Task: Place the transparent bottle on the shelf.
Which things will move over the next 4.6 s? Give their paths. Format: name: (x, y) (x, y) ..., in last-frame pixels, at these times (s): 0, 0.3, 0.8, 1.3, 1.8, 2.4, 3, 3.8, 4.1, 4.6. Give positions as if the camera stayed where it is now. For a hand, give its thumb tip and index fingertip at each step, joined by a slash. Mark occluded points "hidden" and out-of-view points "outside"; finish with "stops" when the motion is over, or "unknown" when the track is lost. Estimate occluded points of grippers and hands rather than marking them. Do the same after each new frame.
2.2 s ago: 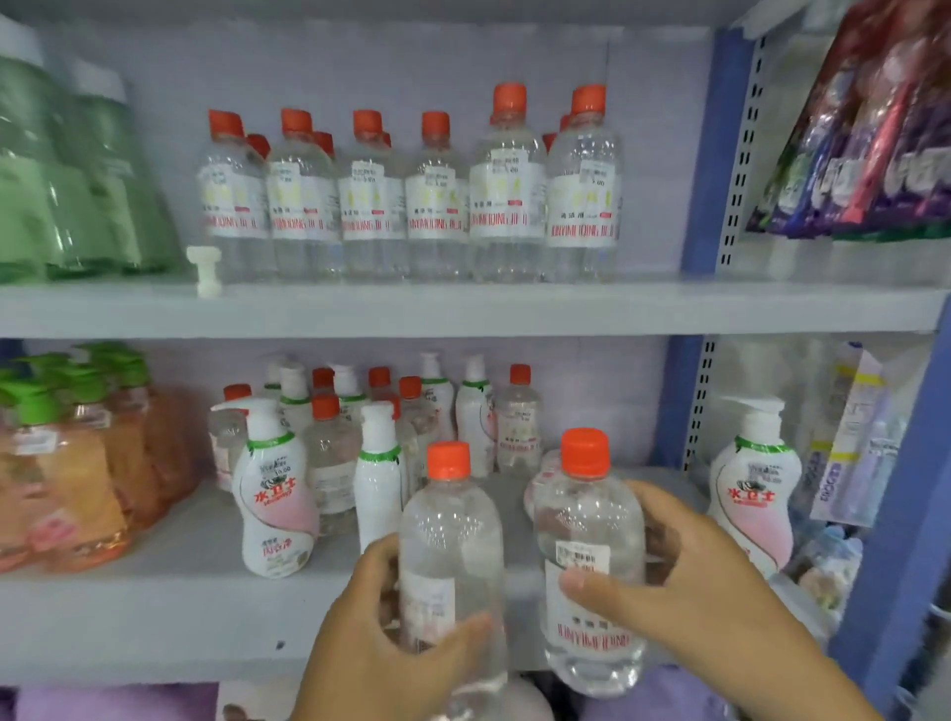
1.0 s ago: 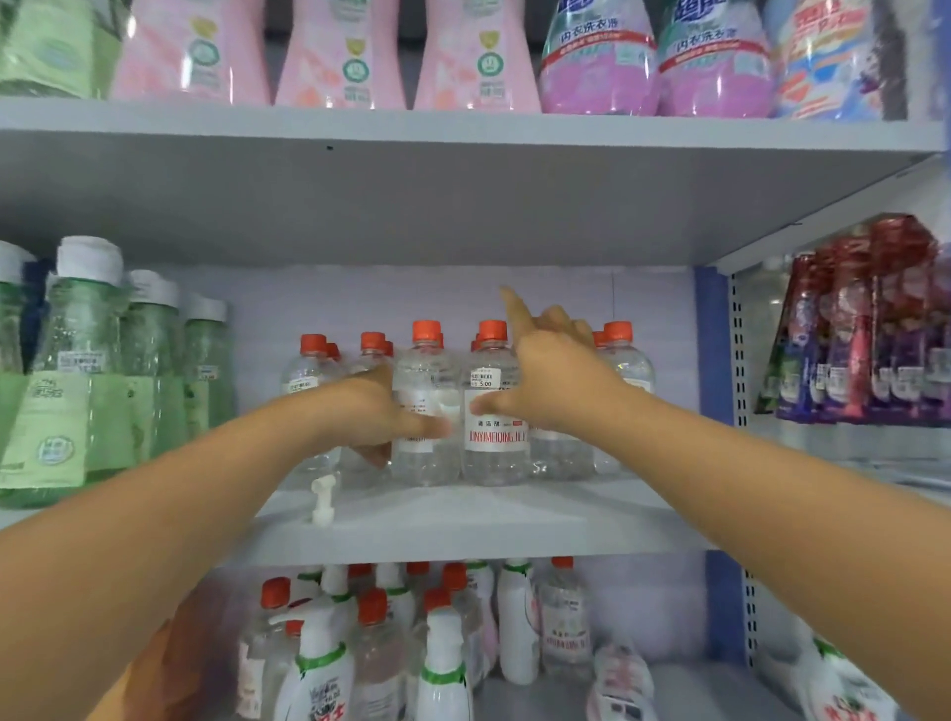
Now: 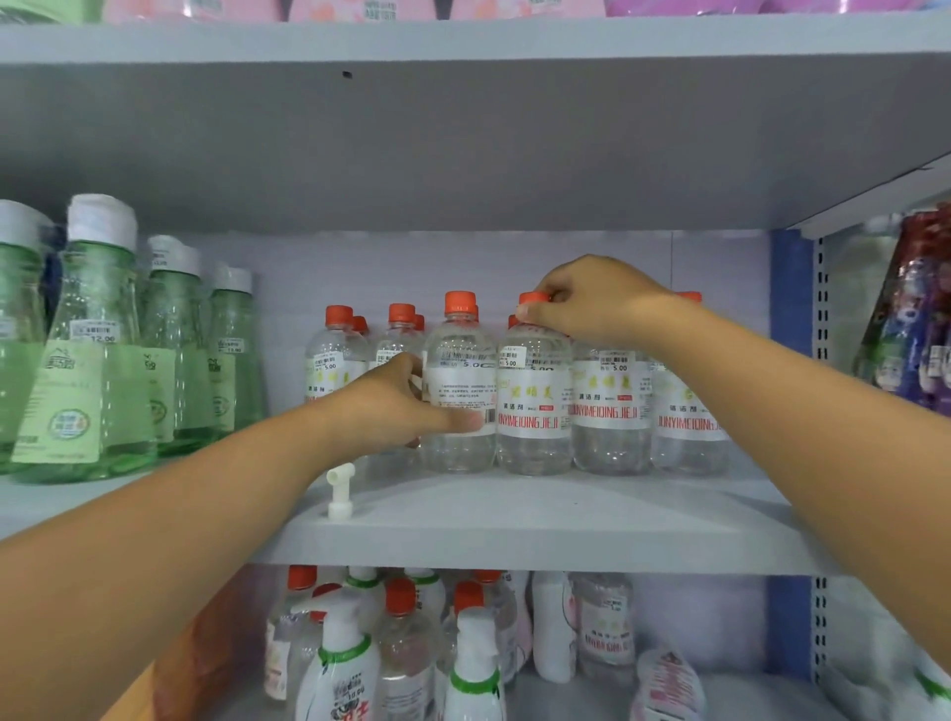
clear bottle with orange cap: hidden hidden hidden hidden hidden hidden (323, 667) (323, 667) (324, 672) outside
clear bottle with orange cap: hidden hidden hidden hidden hidden hidden (467, 671) (467, 671) (465, 664) outside
white and pink pump bottle: (340, 681) (340, 681) (340, 681) (340, 681) (340, 681) (340, 681) outside (585, 675) stops
white and pink pump bottle: (474, 687) (474, 687) (474, 687) (474, 687) (474, 687) (474, 687) (594, 643) (609, 605) (609, 605) hidden
left hand: (486, 418)/(447, 380) (481, 424)/(445, 380) (489, 424)/(448, 384) (483, 421)/(450, 380) (487, 428)/(453, 380) outside outside (357, 694)/(342, 665) (370, 700)/(329, 650) outside
right hand: (516, 305)/(531, 314) (522, 300)/(523, 302) (521, 295)/(517, 298) (535, 293)/(523, 286) (684, 347)/(683, 337) outside/(548, 718) (553, 660)/(590, 638) (484, 711)/(492, 634) (429, 690)/(483, 598) outside

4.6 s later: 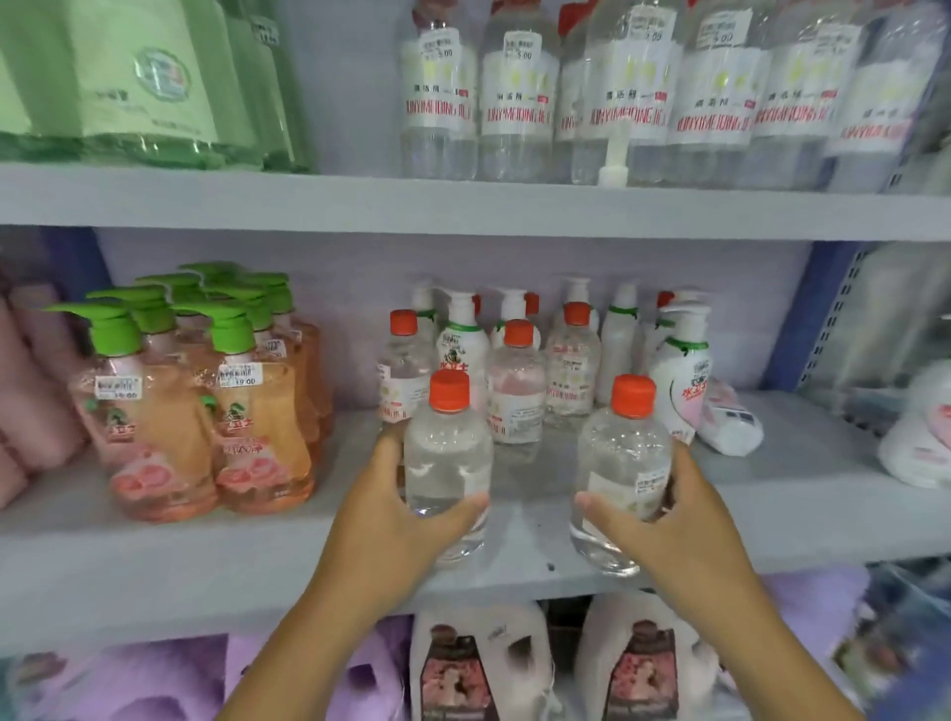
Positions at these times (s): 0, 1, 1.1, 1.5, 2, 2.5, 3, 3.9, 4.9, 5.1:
clear bottle with orange cap: (447, 468) (444, 40) (444, 42) (444, 41) (447, 48) (445, 57) stops
clear bottle with orange cap: (623, 476) outside (573, 33) (552, 48) (547, 62) stops
clear bottle with orange cap: (404, 375) (404, 375) (404, 375) (404, 375) (404, 375) (404, 375) (404, 375) (404, 375) (404, 384) (428, 425)
clear bottle with orange cap: (517, 391) (517, 391) (517, 391) (517, 391) (517, 391) (517, 391) (517, 391) (517, 391) (526, 399) (592, 426)
left hand: (487, 505)/(447, 439) (516, 29)/(442, 19) (512, 34)/(440, 23) (473, 64)/(405, 54) (461, 34)/outside (469, 23)/outside (464, 42)/(421, 22) (465, 32)/(425, 23) (434, 407)/(408, 393) (461, 455)/(431, 398)
right hand: (577, 505)/(618, 435) outside/(570, 17) outside/(570, 3) (498, 72)/outside outside outside outside outside (491, 425)/(525, 387) (558, 442)/(602, 372)

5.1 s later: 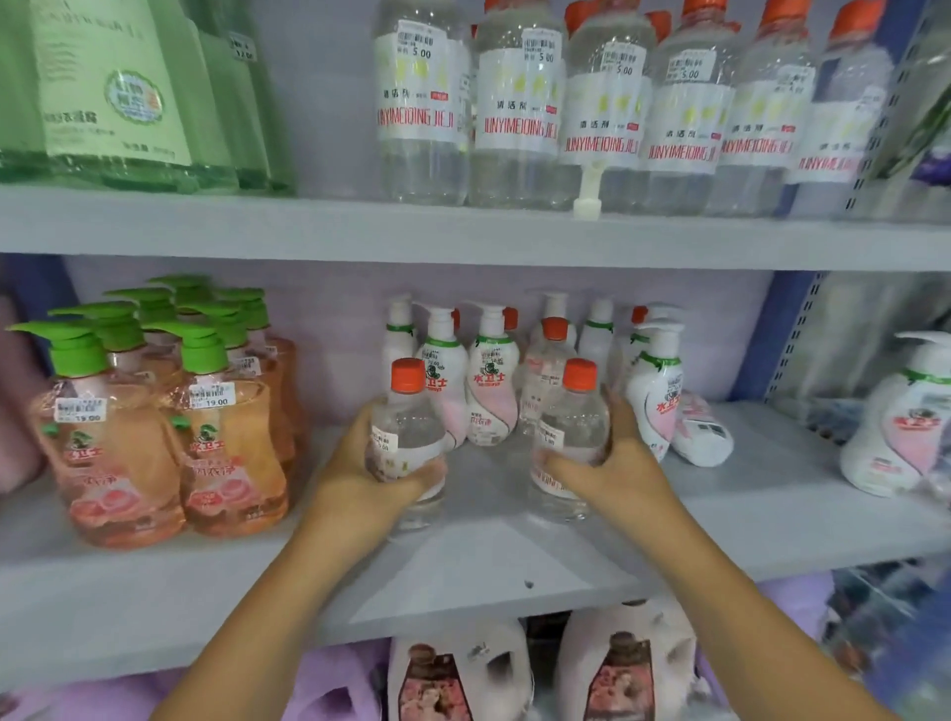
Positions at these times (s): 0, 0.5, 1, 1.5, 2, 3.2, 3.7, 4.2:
clear bottle with orange cap: (407, 443) (833, 520) outside (870, 95) (857, 98) (871, 94) stops
clear bottle with orange cap: (571, 442) (900, 483) outside (946, 102) (938, 106) (910, 109) outside outside
left hand: (440, 473)/(410, 416) (871, 559)/(840, 426) outside (943, 113)/(845, 112) (910, 169)/(817, 107) (929, 149)/(840, 97) (678, 393)/(713, 384) (586, 370)/(547, 346)
right hand: (537, 459)/(580, 388) (856, 494)/(840, 402) outside outside/(943, 42) (920, 150)/(919, 105) (909, 153)/(882, 134) (935, 358)/(944, 360) (654, 334)/(650, 335)

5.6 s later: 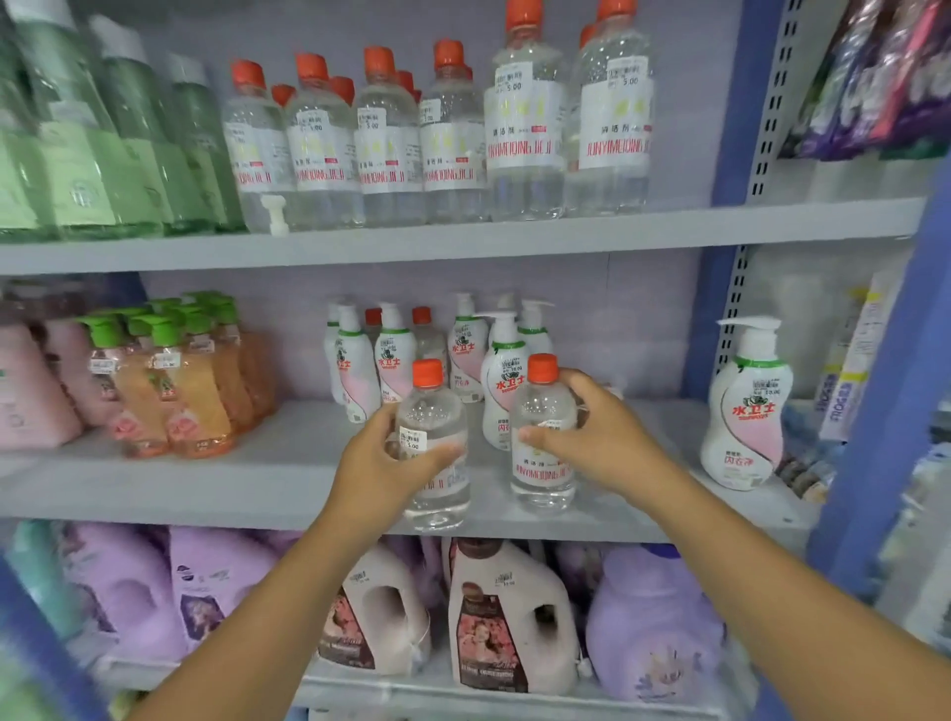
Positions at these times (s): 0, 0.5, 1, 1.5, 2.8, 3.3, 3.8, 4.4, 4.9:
clear bottle with orange cap: (431, 446) (227, 7) (338, 135) (360, 137) stops
clear bottle with orange cap: (542, 434) outside (405, 123) (429, 128) (439, 133) stops
clear bottle with orange cap: hidden hidden hidden hidden hidden hidden (359, 354) (378, 359) (325, 389)
clear bottle with orange cap: (426, 339) (426, 339) (426, 339) (426, 339) (426, 339) (426, 339) (426, 339) (426, 339) (412, 356)
white and pink pump bottle: (355, 366) (355, 366) (355, 366) (355, 366) (355, 366) (343, 362) (293, 360) (229, 347) (229, 347)
left hand: (458, 451)/(435, 412) outside (359, 94)/(331, 96) (363, 157)/(347, 136) (297, 336)/(291, 327) (370, 353)/(357, 334) (326, 364)/(301, 331) (382, 322)/(371, 308) (327, 345)/(333, 324)
right hand: (516, 439)/(530, 380) outside (345, 91)/(430, 69) outside (390, 345)/(376, 349) (377, 352)/(398, 338) (382, 362)/(408, 347) (393, 336)/(408, 303) (411, 316)/(419, 314)

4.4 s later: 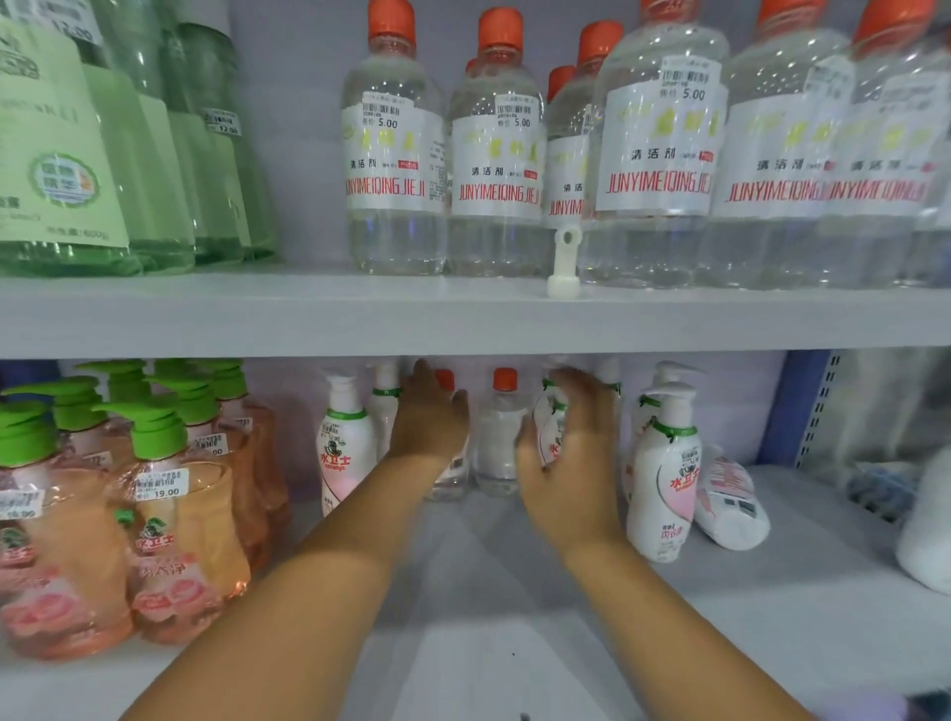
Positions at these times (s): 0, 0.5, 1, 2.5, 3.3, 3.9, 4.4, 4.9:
clear bottle with orange cap: (450, 439) (420, 501) (392, 563) outside (389, 101) (399, 101) (402, 88) (406, 82)
clear bottle with orange cap: (502, 433) (498, 433) (533, 536) outside (533, 142) stops
left hand: (460, 389)/(431, 368) (425, 434)/(424, 400) (408, 497)/(395, 440) outside (424, 101)/(366, 50) (434, 193)/(364, 145) (470, 198)/(361, 147) (457, 196)/(372, 134)
right hand: (529, 420)/(551, 374) (498, 381)/(498, 376) (525, 457)/(514, 429) outside outside outside/(548, 4) outside/(526, 11) outside/(527, 9)

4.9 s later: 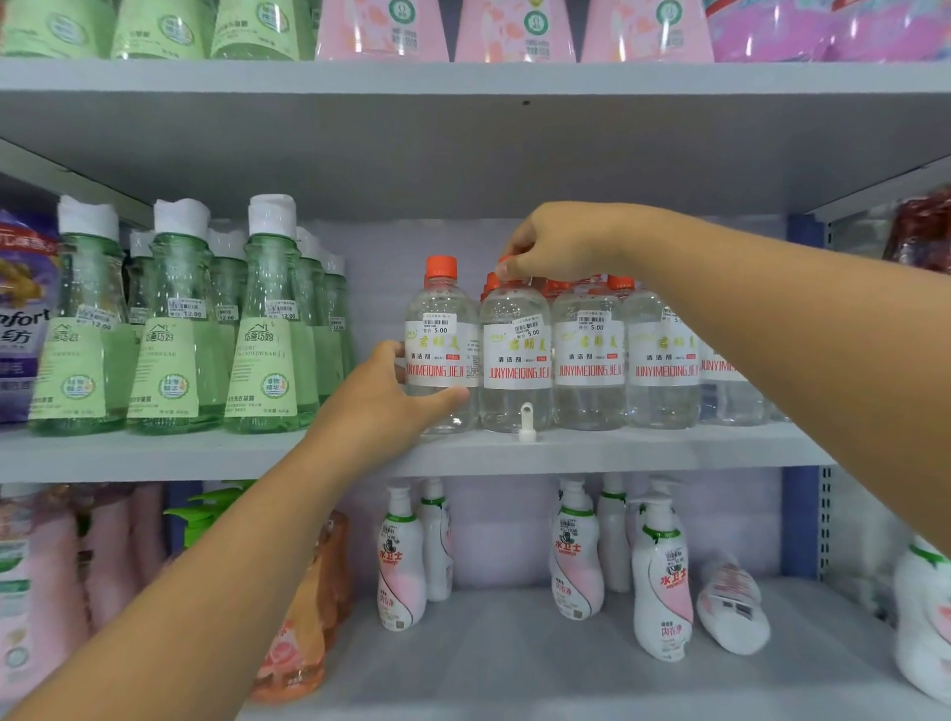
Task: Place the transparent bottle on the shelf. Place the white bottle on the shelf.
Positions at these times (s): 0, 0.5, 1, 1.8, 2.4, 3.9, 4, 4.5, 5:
clear bottle with orange cap: (441, 346) (451, 347) (458, 345) (520, 362) hidden hidden hidden hidden hidden
white and pink pump bottle: (733, 605) (733, 605) (733, 605) (733, 605) (715, 602) (824, 552) (826, 552) (833, 553) (838, 552)
white and pink pump bottle: (926, 612) (926, 612) (926, 612) (926, 612) (911, 587) (892, 582) stops
left hand: (469, 387)/(426, 353) (479, 379)/(428, 361) (463, 384)/(434, 363) (612, 576)/(602, 560) (780, 601)/(756, 579) (839, 590)/(821, 553) (842, 591)/(824, 559) (830, 567)/(829, 551) (836, 568)/(836, 551)
right hand: (496, 267)/(509, 282) (807, 167)/(799, 153) (794, 369)/(805, 341) outside (867, 617)/(928, 604) (876, 622)/(880, 584) (874, 623)/(885, 586) (874, 617)/(894, 587) (877, 618)/(896, 584)

